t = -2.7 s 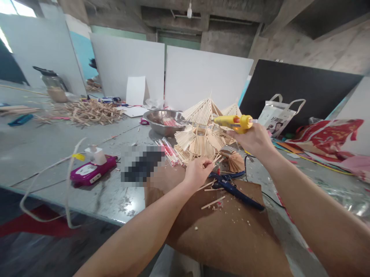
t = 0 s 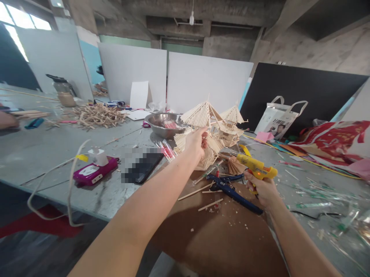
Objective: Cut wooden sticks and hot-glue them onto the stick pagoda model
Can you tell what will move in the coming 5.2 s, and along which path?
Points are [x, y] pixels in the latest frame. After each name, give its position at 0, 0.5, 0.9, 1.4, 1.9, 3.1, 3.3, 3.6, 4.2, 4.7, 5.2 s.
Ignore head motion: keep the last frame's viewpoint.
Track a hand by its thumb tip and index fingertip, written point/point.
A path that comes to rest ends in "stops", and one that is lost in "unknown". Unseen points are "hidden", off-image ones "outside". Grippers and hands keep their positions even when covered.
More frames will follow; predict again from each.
long wooden stick: [195, 192] [195, 192] [195, 192] [195, 192] [201, 189] [205, 154] [207, 136] [207, 136] [208, 134] [210, 133] [211, 133]
left hand: [208, 126]/[205, 131] [203, 128]/[206, 131] [204, 143]/[200, 151] [211, 172]/[206, 177] [208, 186]/[205, 185] [207, 156]/[206, 156] [205, 142]/[206, 144] [205, 143]/[206, 145] [207, 137]/[207, 138] [207, 130]/[208, 137] [207, 130]/[207, 137]

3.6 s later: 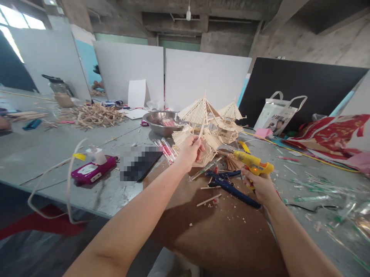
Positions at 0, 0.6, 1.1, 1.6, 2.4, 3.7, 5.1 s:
yellow hot glue gun: [253, 162] [253, 163] [253, 163] [253, 163] hidden [245, 163] [256, 170]
blue-handled cutter: [228, 187] [228, 187] [228, 187] [228, 187] [228, 187] [228, 187] [246, 156]
long wooden stick: [201, 132] [202, 130] [203, 129] [204, 129] [202, 148] [211, 161] [214, 162]
left hand: [202, 140]/[202, 142] [204, 133]/[204, 134] [203, 127]/[205, 133] [203, 126]/[204, 133] [205, 141]/[204, 148] [214, 162]/[211, 171] [219, 165]/[217, 171]

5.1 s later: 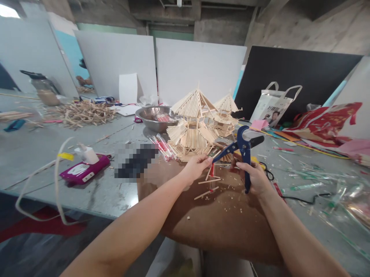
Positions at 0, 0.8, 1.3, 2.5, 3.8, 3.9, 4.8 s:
blue-handled cutter: [241, 148] [248, 157] [229, 159] [221, 165] stops
left hand: [214, 159]/[213, 165] [212, 156]/[210, 164] [210, 155]/[205, 163] [213, 162]/[217, 165] [212, 161]/[216, 164] [214, 161]/[216, 167] [216, 163]/[213, 170]
right hand: [237, 164]/[237, 162] [234, 167]/[232, 161] [227, 171]/[228, 160] [225, 178]/[223, 166] [226, 177]/[223, 170] stops

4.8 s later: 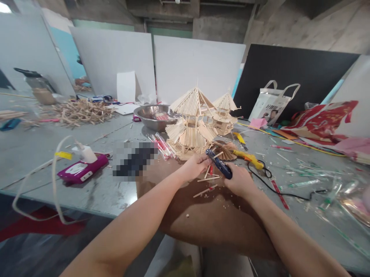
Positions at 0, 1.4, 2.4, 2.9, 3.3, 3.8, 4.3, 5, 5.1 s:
long wooden stick: [210, 159] [211, 162] [208, 157] [204, 167] [205, 177] [205, 177] [205, 177] [191, 170] [190, 171]
short wooden stick piece: hidden hidden [216, 152] [216, 152] [216, 152] [216, 177] [216, 177] [219, 163] [219, 163]
left hand: [214, 161]/[212, 168] [213, 165]/[212, 173] [211, 158]/[209, 167] [210, 164]/[206, 169] [215, 170]/[208, 173] [214, 171]/[208, 174] [213, 171]/[207, 174] [204, 165]/[202, 169] [204, 165]/[203, 167]
right hand: [226, 177]/[222, 169] [227, 179]/[221, 168] [226, 174]/[224, 160] [222, 168]/[224, 159] [218, 170]/[219, 170] [219, 171]/[223, 174] [219, 171]/[223, 175] [224, 164]/[219, 165] [224, 165]/[218, 164]

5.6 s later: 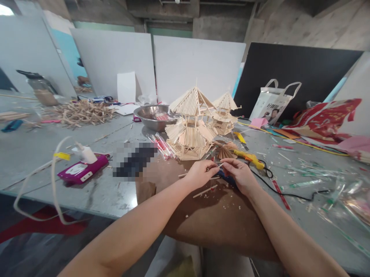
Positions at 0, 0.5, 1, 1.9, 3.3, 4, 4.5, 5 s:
yellow hot glue gun: [250, 159] [250, 159] [250, 159] [250, 159] [250, 159] [248, 155] [248, 157] [252, 148]
short wooden stick piece: [219, 165] [197, 138] [196, 120] [198, 116] [198, 115] [206, 150] [208, 162] [207, 159]
left hand: [219, 169]/[219, 170] [201, 138]/[199, 144] [199, 120]/[196, 122] [197, 115]/[197, 118] [198, 115]/[197, 117] [205, 153]/[203, 158] [208, 166]/[206, 169] [204, 165]/[203, 167]
right hand: [223, 164]/[221, 163] [223, 164]/[219, 164] [220, 166]/[218, 167] [220, 167]/[217, 168] [219, 168]/[216, 169] [251, 158]/[251, 156] [254, 161]/[256, 163] [251, 156]/[252, 158]

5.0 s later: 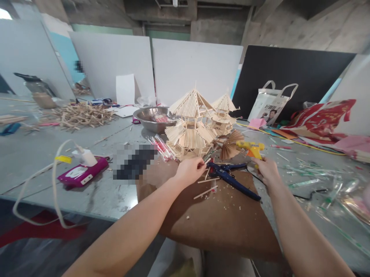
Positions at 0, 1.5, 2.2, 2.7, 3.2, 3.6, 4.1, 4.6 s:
yellow hot glue gun: [251, 148] [226, 161] [225, 162] [225, 162] [226, 160] [228, 159] [231, 157] [239, 153]
short wooden stick piece: [207, 160] [202, 160] [203, 159] [203, 159] [203, 158] [203, 158] [203, 158] [203, 141]
left hand: [204, 166]/[203, 168] [199, 164]/[198, 165] [200, 165]/[199, 165] [200, 165]/[199, 165] [199, 164]/[199, 164] [199, 164]/[199, 164] [199, 164]/[198, 164] [204, 142]/[201, 146]
right hand: [250, 157]/[252, 158] [225, 170]/[225, 170] [224, 170]/[224, 173] [224, 170]/[226, 174] [225, 169]/[228, 173] [226, 168]/[228, 171] [228, 166]/[230, 168] [235, 160]/[236, 164]

